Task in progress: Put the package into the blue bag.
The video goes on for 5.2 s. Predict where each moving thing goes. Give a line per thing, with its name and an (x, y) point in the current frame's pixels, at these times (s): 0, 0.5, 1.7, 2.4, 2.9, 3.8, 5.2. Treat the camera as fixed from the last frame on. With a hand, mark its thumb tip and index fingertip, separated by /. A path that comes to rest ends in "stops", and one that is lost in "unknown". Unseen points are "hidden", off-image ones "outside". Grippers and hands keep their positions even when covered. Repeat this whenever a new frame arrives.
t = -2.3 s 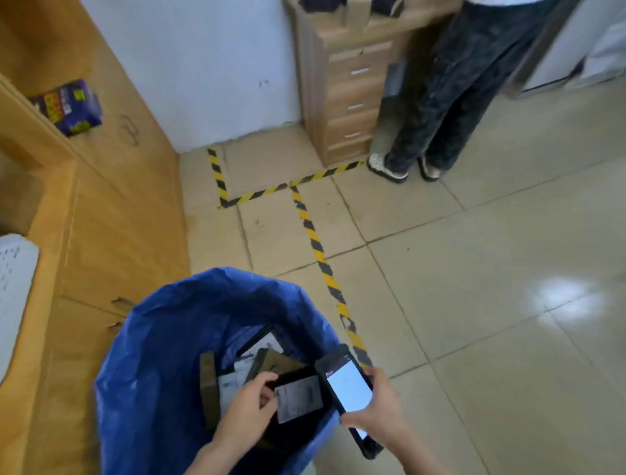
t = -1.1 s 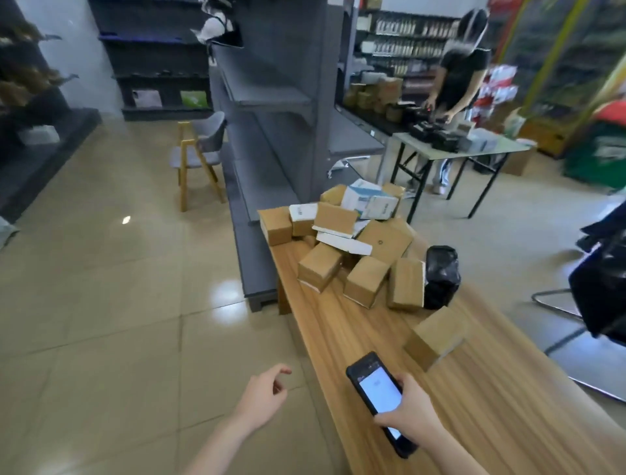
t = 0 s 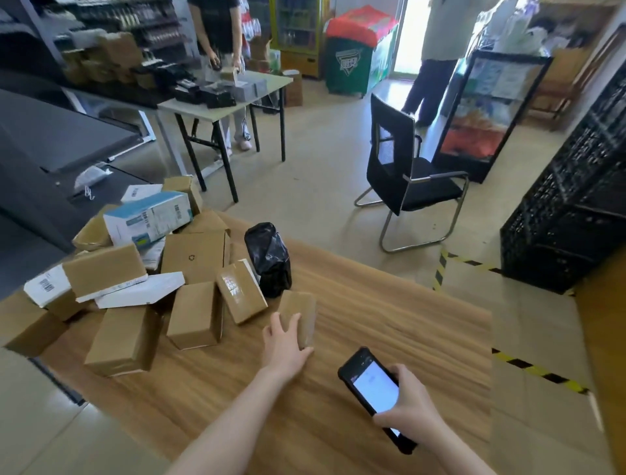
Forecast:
black handheld scanner: (379, 398) (374, 379) (389, 368) (506, 457) outside hidden hidden
small cardboard box with white label: (296, 318) (313, 320) (321, 325) (389, 366) outside hidden hidden
left hand: (314, 343)/(298, 311) (297, 329)/(296, 306) (300, 332)/(324, 299) (365, 371)/(394, 336) outside unknown
right hand: (370, 415)/(385, 366) (363, 391)/(387, 355) (387, 399)/(399, 342) outside/(519, 421) outside unknown

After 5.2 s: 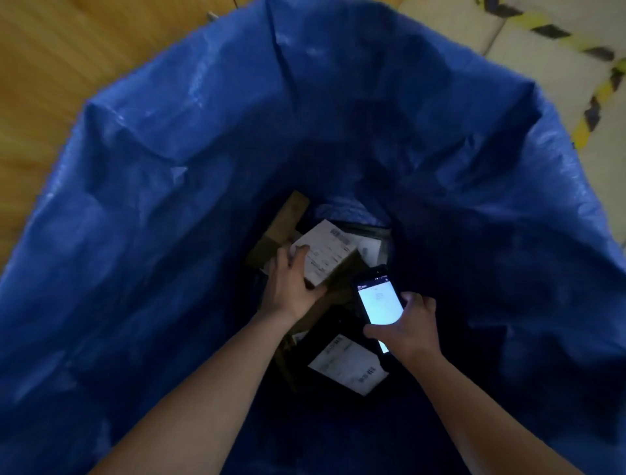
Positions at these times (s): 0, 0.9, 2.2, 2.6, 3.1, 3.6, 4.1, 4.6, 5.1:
black handheld scanner: (381, 311) outside hidden hidden hidden hidden hidden hidden hidden
left hand: (326, 286)/(307, 244) (283, 458)/(306, 406) unknown
right hand: (366, 328)/(401, 291) outside unknown

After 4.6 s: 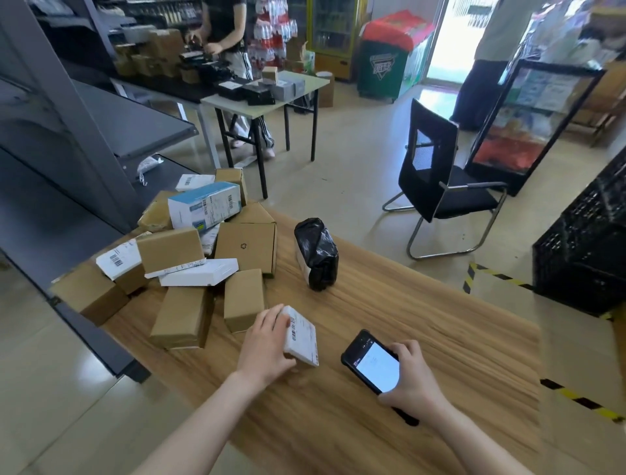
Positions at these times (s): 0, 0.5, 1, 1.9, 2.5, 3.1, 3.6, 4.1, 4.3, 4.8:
black handheld scanner: (379, 374) (379, 428) outside hidden hidden hidden hidden hidden hidden hidden
small taped cardboard box with white label: (296, 336) (308, 389) (358, 418) hidden hidden hidden hidden hidden hidden hidden
left hand: (298, 359)/(288, 319) (300, 425)/(287, 349) (354, 463)/(342, 378) unknown
right hand: (375, 398)/(386, 345) (388, 473)/(384, 395) outside/(469, 440) unknown

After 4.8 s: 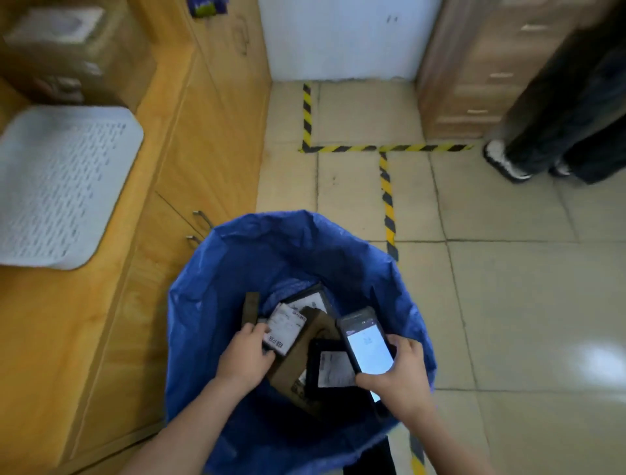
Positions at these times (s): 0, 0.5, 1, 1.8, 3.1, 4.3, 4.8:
black handheld scanner: (370, 356) outside hidden hidden hidden hidden hidden
left hand: (274, 346)/(270, 328) (458, 435)/(470, 398) unknown
right hand: (356, 378)/(379, 337) outside unknown

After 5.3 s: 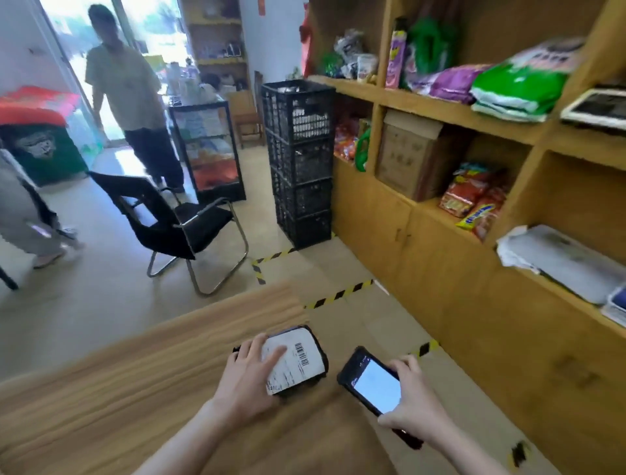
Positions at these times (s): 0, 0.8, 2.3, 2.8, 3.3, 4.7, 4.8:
black handheld scanner: (379, 394) outside outside outside hidden outside outside
black plastic-wrapped package: (286, 360) outside outside hidden hidden hidden hidden
left hand: (282, 395)/(285, 343) outside outside outside unknown
right hand: (377, 419)/(384, 368) outside outside outside unknown

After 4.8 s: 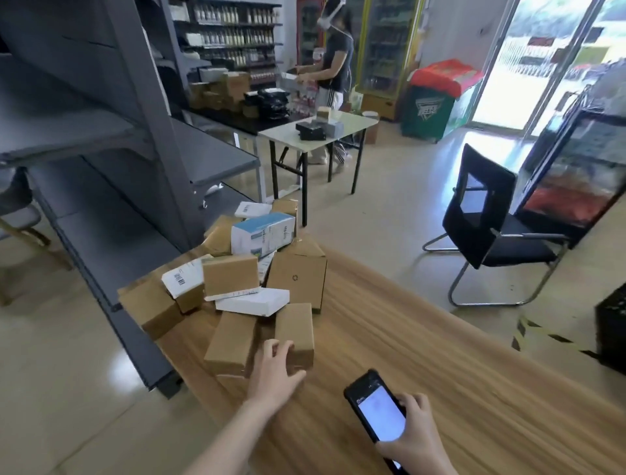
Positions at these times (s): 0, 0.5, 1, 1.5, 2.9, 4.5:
black handheld scanner: (380, 419) (420, 403) (431, 405) (423, 401) (400, 350) hidden
oblong cardboard box with white label: (294, 336) (331, 327) (378, 328) (370, 318) (361, 324) hidden
left hand: (306, 367)/(293, 342) (345, 352)/(326, 324) (360, 333)/(362, 317) (378, 344)/(371, 317) (345, 341)/(362, 300) unknown
right hand: (372, 442)/(390, 397) (412, 419)/(427, 386) (421, 415)/(445, 389) (408, 409)/(439, 386) (400, 379)/(411, 328) unknown

